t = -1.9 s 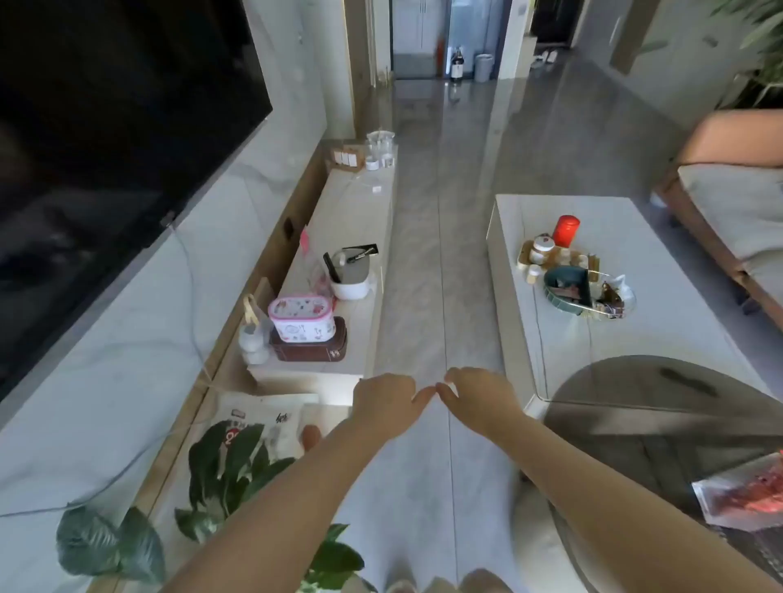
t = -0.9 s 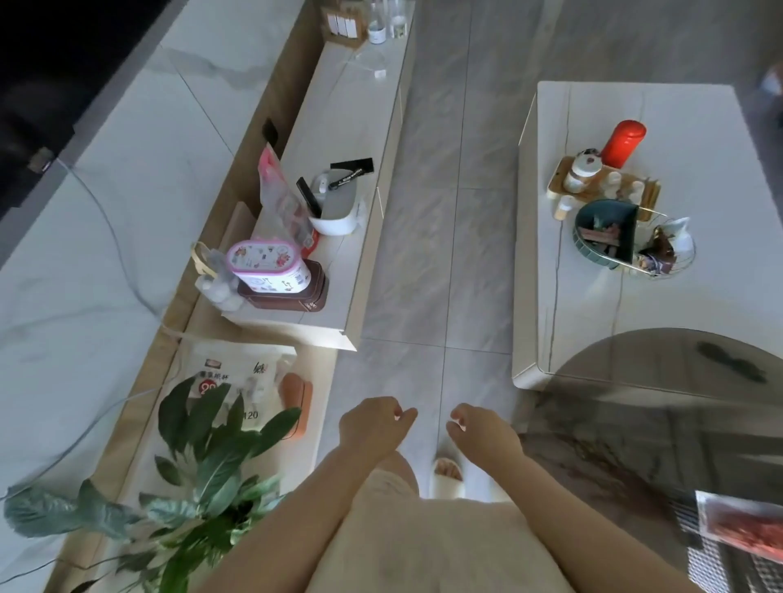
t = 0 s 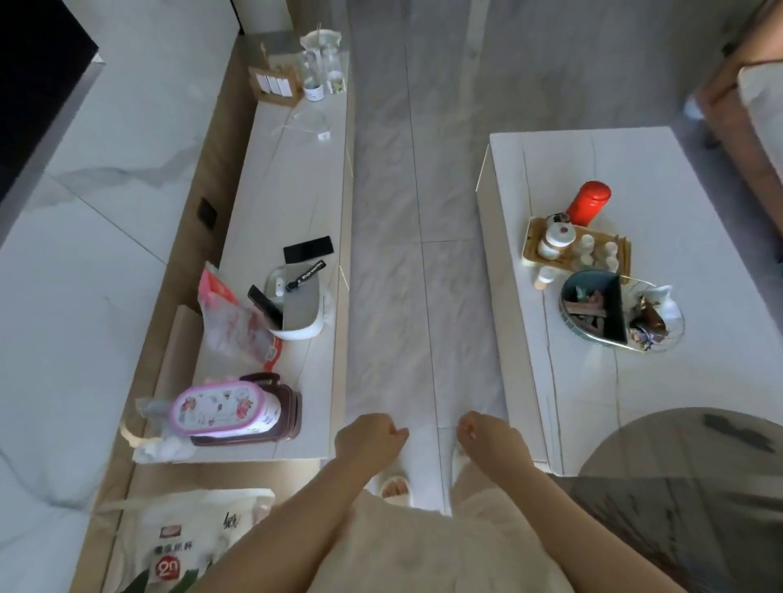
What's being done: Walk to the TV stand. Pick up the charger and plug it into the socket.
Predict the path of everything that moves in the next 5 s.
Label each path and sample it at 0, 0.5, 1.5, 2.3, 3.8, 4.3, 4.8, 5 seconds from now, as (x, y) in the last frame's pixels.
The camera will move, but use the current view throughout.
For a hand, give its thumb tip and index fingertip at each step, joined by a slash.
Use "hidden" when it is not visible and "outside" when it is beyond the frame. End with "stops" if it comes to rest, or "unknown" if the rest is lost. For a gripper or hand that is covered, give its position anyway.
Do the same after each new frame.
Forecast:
left hand: (404, 424)/(391, 436) (442, 303)/(433, 316) (378, 183)/(375, 197) (384, 104)/(382, 121) (308, 61)/(314, 67) (312, 111)/(310, 121) (323, 130)/(313, 138) (320, 129)/(313, 139)
right hand: (462, 424)/(460, 428) (478, 301)/(479, 305) (417, 173)/(419, 182) (412, 102)/(417, 109) (319, 48)/(326, 51) (316, 104)/(315, 109) (339, 126)/(328, 121) (340, 125)/(331, 122)

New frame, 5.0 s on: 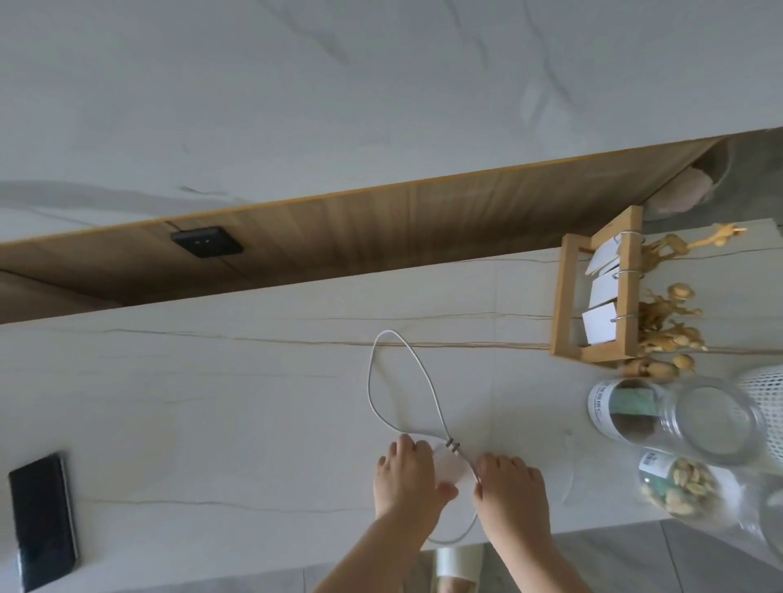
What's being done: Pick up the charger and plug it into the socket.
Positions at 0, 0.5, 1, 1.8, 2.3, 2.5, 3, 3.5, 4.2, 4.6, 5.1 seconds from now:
white charger with cable: (447, 465) (297, 396) (183, 422) outside (52, 424) (41, 399) outside (105, 278) (175, 268) (193, 261) (194, 257)
left hand: (451, 477)/(426, 447) (307, 403)/(293, 384) (114, 447)/(185, 419) outside outside/(29, 425) outside/(26, 404) outside (24, 383)/(35, 385) (141, 344)/(149, 328) (152, 330)/(162, 317) (148, 329)/(163, 316)
right hand: (490, 532)/(487, 507) (453, 405)/(442, 404) (217, 420)/(214, 423) (318, 358)/(312, 344) (168, 383)/(161, 380) (113, 376)/(101, 369) outside (54, 268)/(80, 271) (157, 275)/(185, 262) (181, 265)/(203, 262) (182, 261)/(199, 262)

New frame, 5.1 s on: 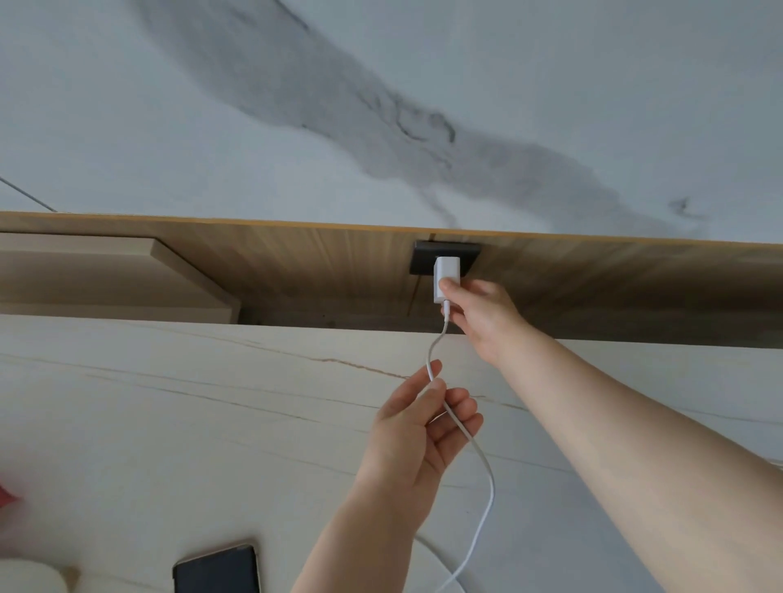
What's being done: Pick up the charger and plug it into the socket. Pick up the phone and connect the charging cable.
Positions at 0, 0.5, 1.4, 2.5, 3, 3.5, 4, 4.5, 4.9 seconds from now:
white charger with cable: (447, 279) (447, 269) (445, 334) (454, 439) (468, 469) hidden hidden hidden hidden
black smartphone: (217, 572) (217, 572) (217, 572) (247, 581) (270, 579) outside hidden hidden hidden
left hand: (443, 385)/(451, 365) (436, 374)/(444, 353) (451, 419)/(448, 386) outside/(229, 592) outside unknown
right hand: (439, 283)/(440, 284) (442, 266)/(443, 272) (502, 435)/(456, 456) (477, 575)/(457, 536) outside unknown

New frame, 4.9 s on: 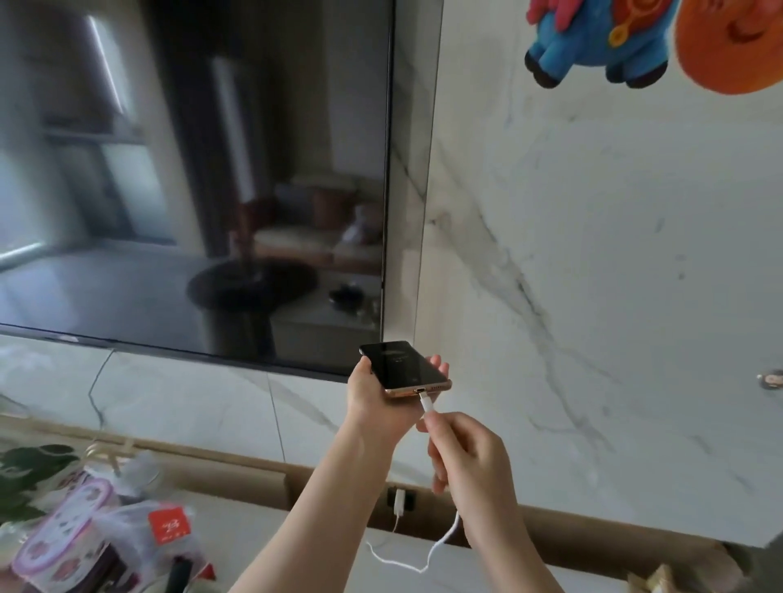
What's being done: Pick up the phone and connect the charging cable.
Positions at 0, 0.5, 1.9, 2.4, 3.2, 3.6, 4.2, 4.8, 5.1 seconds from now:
white charger with cable: (394, 550) (395, 538) (368, 546) (386, 511) stops
black smartphone: (405, 368) (400, 345) (390, 343) (400, 358) (424, 357) (431, 364) (440, 367) (429, 430) (408, 512)
left hand: (380, 350)/(421, 354) (377, 323)/(416, 324) (370, 328)/(412, 333) (379, 343)/(419, 351) (372, 357)/(409, 342) (380, 363)/(412, 347) (391, 365)/(420, 351) (410, 431)/(425, 431) (385, 541)/(401, 523)
right hand: (427, 412)/(415, 437) (421, 403)/(407, 428) (397, 411)/(383, 423) (432, 381)/(419, 367) (458, 392)/(445, 366) (462, 400)/(450, 374) (469, 404)/(454, 378) (452, 462)/(440, 443) (430, 540)/(421, 526)

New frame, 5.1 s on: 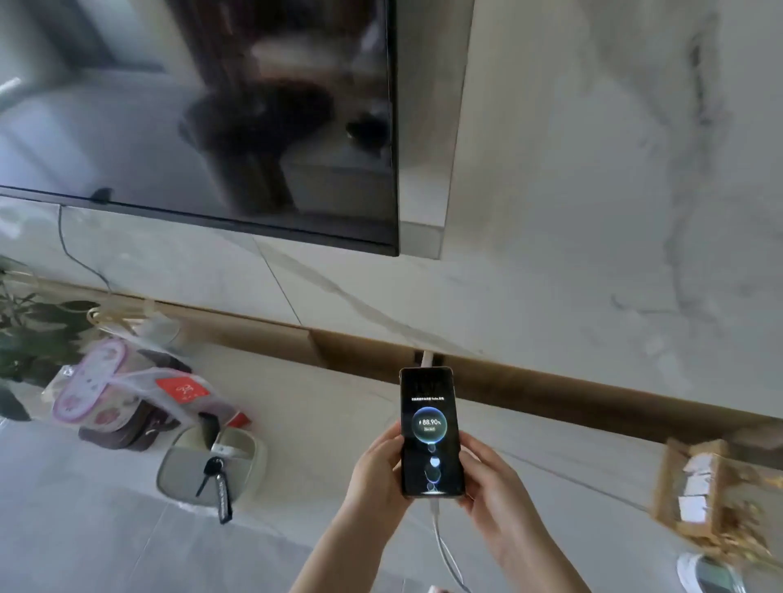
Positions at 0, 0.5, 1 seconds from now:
black smartphone: (431, 432) (424, 461) (428, 464)
left hand: (403, 445)/(423, 424) (406, 468)/(412, 455) (413, 469)/(422, 457)
right hand: (459, 452)/(448, 432) (444, 474)/(436, 455) (446, 476)/(439, 465)

